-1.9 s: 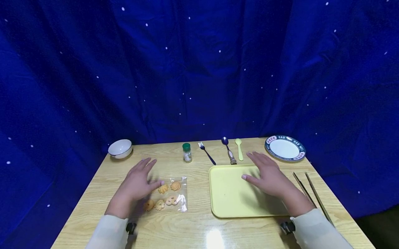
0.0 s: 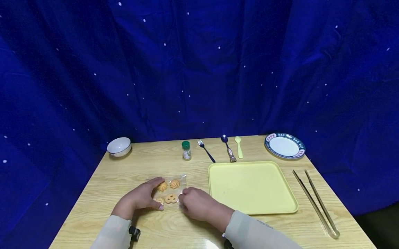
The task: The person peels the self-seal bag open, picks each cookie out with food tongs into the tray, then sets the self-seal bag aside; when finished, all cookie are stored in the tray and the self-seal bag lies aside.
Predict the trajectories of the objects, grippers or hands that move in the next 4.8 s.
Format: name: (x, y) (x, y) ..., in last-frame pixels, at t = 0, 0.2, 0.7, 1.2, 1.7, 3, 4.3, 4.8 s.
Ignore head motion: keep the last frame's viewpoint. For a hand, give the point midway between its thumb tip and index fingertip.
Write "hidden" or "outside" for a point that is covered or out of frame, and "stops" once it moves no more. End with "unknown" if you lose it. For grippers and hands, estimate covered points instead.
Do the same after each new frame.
right hand: (187, 202) (188, 203) (189, 203) (195, 200) (195, 200) (194, 188) (198, 188) (193, 186)

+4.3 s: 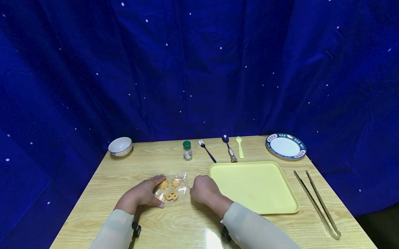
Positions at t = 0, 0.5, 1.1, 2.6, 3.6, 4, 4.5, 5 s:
right hand: (199, 188) (194, 186) (187, 182) (194, 180) (197, 179) (193, 175) (193, 186) (194, 191)

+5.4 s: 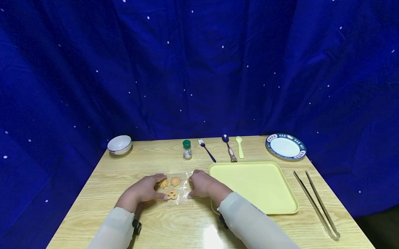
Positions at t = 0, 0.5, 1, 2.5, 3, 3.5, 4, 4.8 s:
right hand: (192, 186) (193, 189) (192, 187) (192, 187) (194, 184) (229, 168) (282, 166) (309, 190)

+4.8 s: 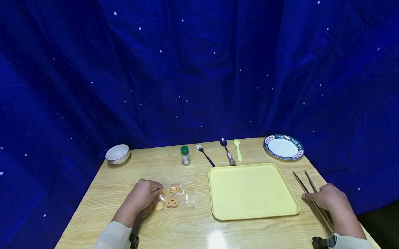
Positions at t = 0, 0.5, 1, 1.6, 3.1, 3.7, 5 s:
metal food tongs: (317, 203) (313, 195) (307, 188) (308, 190) (276, 181) (231, 193) (204, 190)
right hand: (310, 190) (307, 190) (303, 182) (305, 186) (276, 181) (237, 194) (211, 190)

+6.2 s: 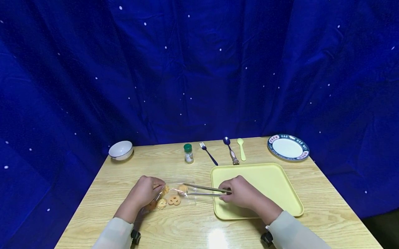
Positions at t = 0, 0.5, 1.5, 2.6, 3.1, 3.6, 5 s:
metal food tongs: (216, 192) (239, 188) (253, 185) (219, 193) (209, 197) (206, 198) (249, 189)
round swirl cookie: (183, 189) (205, 182) (219, 178) stops
pretzel-shaped cookie: (175, 200) (175, 200) (175, 200) (175, 200) (175, 200) (174, 200) (214, 183)
right hand: (221, 193) (243, 190) (256, 186) (224, 192) (216, 196) (214, 197) (254, 189)

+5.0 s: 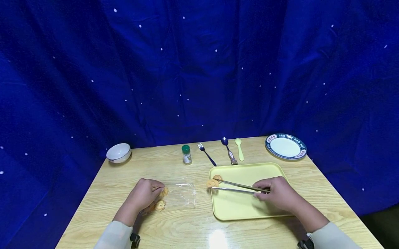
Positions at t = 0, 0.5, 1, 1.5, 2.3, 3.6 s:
metal food tongs: (247, 189) (267, 185) (272, 186) (273, 185) (229, 191) (195, 191)
pretzel-shaped cookie: (213, 183) (233, 178) (238, 177) stops
right hand: (253, 189) (272, 186) (276, 186) (277, 185) (236, 190) (200, 190)

